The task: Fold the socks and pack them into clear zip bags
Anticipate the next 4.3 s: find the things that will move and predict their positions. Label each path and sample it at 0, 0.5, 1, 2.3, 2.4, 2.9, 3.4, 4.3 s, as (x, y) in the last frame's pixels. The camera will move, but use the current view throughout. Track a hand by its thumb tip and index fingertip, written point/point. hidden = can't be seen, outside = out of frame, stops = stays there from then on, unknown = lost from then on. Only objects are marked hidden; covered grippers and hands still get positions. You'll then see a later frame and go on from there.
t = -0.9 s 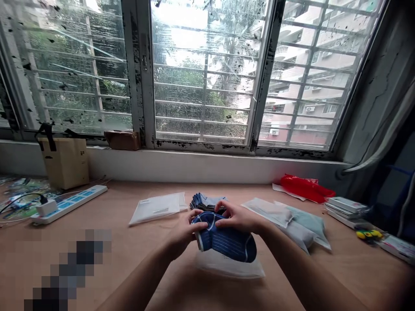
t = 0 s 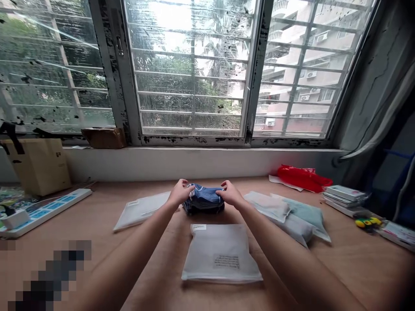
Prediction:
frosted zip bag: (220, 254) (222, 252) (186, 217) (133, 223) stops
mustard yellow socks with green cuffs: (270, 205) (270, 205) (270, 205) (270, 205) (270, 205) (266, 204) (202, 222) (195, 231)
frosted zip bag: (268, 205) (268, 205) (268, 205) (268, 205) (267, 211) (268, 206) (200, 230) (191, 235)
left hand: (197, 186)/(190, 183) (232, 285)/(235, 275) (177, 214)/(181, 214) (139, 251)/(131, 242) (141, 252)/(137, 244) (149, 256)/(147, 245) (193, 224)/(194, 219) (211, 247)/(215, 245)
right hand: (217, 190)/(221, 186) (240, 197)/(243, 198) (240, 201)/(241, 202) (253, 215)/(256, 207) (263, 218)/(265, 210) (278, 199)/(276, 198) (223, 216)/(224, 210) (210, 244)/(217, 251)

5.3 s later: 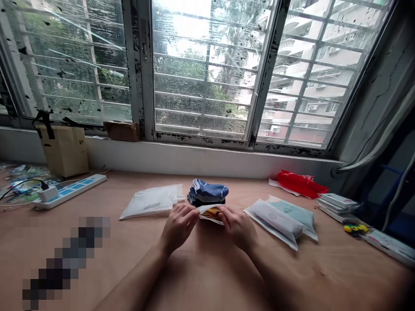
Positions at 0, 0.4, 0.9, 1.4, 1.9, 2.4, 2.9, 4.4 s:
mustard yellow socks with green cuffs: (211, 213) (213, 218) (219, 218) (254, 207) (241, 207) (253, 202) (243, 208) (211, 185)
frosted zip bag: (209, 213) (211, 216) (207, 217) (212, 225) (212, 223) (162, 178) (159, 194) (155, 196)
left hand: (198, 215)/(200, 215) (206, 224)/(206, 220) (194, 214)/(195, 218) (188, 228)/(200, 214) (209, 236)/(207, 243) (146, 172)/(147, 172) (153, 203)/(156, 201) (200, 177)/(194, 175)
right hand: (221, 217)/(215, 209) (218, 223)/(214, 223) (227, 222)/(220, 217) (262, 191)/(249, 187) (248, 194)/(241, 193) (262, 189)/(253, 188) (248, 194)/(241, 193) (223, 186)/(227, 182)

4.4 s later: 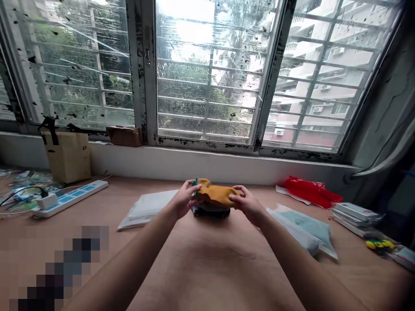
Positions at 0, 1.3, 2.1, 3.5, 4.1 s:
mustard yellow socks with green cuffs: (215, 194) (215, 226) (210, 225) stops
dark red socks with green cuffs: (298, 234) (298, 234) (298, 234) (232, 253) (209, 234)
frosted zip bag: (296, 235) (296, 235) (293, 240) (231, 253) (205, 237)
left hand: (203, 186)/(198, 183) (211, 241)/(213, 222) (205, 229)/(206, 217) (215, 236)/(217, 241) (185, 212)/(189, 217)
right hand: (228, 196)/(232, 191) (215, 242)/(213, 222) (256, 224)/(257, 223) (226, 236)/(224, 233) (234, 224)/(235, 223)

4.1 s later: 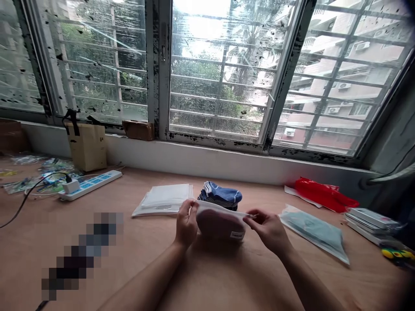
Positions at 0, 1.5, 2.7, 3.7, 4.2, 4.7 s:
dark red socks with green cuffs: (220, 224) (194, 226) (225, 230) (240, 215) (271, 204) (258, 214)
frosted zip bag: (220, 223) (196, 227) (224, 229) (236, 236) (199, 187) (170, 193)
left hand: (195, 203)/(199, 208) (226, 231)/(231, 230) (208, 216)/(212, 218) (204, 214)/(208, 216) (167, 185)/(168, 184) (149, 193)/(150, 193)
right hand: (243, 218)/(243, 217) (226, 233)/(226, 238) (234, 223)/(233, 219) (245, 206)/(239, 207) (281, 196)/(272, 191) (264, 202)/(259, 200)

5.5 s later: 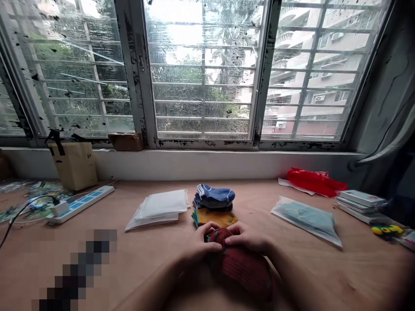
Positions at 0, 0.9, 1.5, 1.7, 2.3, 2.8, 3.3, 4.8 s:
dark red socks with green cuffs: (240, 261) (217, 217) (217, 213) (216, 216) (211, 213) stops
green socks with yellow cuffs: (308, 219) (308, 219) (308, 219) (308, 219) (308, 219) (311, 222) (252, 236) (186, 235)
frosted zip bag: (307, 220) (307, 220) (307, 220) (307, 220) (311, 224) (311, 220) (263, 231) (184, 234)
left hand: (220, 252)/(222, 235) (197, 209)/(191, 204) (205, 224)/(208, 212) (203, 223)/(205, 207) (194, 212)/(192, 201) (192, 211)/(193, 202) (203, 224)/(203, 208) (221, 239)/(231, 235)
right hand: (226, 245)/(220, 246) (233, 211)/(235, 202) (225, 225)/(225, 208) (225, 229)/(224, 208) (274, 214)/(276, 213) (280, 203)/(279, 207) (258, 202)/(257, 206) (218, 243)/(217, 242)

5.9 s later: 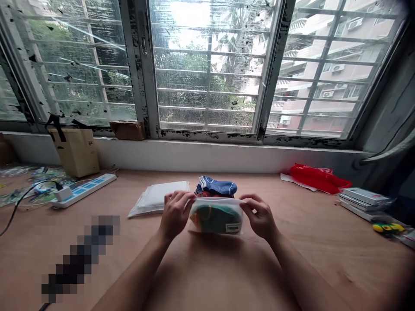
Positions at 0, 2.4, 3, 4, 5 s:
green socks with yellow cuffs: (217, 218) (254, 156) (235, 207) (223, 200) (216, 202)
frosted zip bag: (217, 217) (163, 186) (163, 191) stops
left hand: (193, 200)/(196, 199) (139, 181)/(145, 181) (217, 200)/(215, 186) (199, 186)/(193, 187) (193, 201)/(193, 200)
right hand: (243, 204)/(239, 210) (258, 146)/(254, 141) (219, 199)/(221, 197) (231, 199)/(232, 186) (229, 218)/(228, 193)

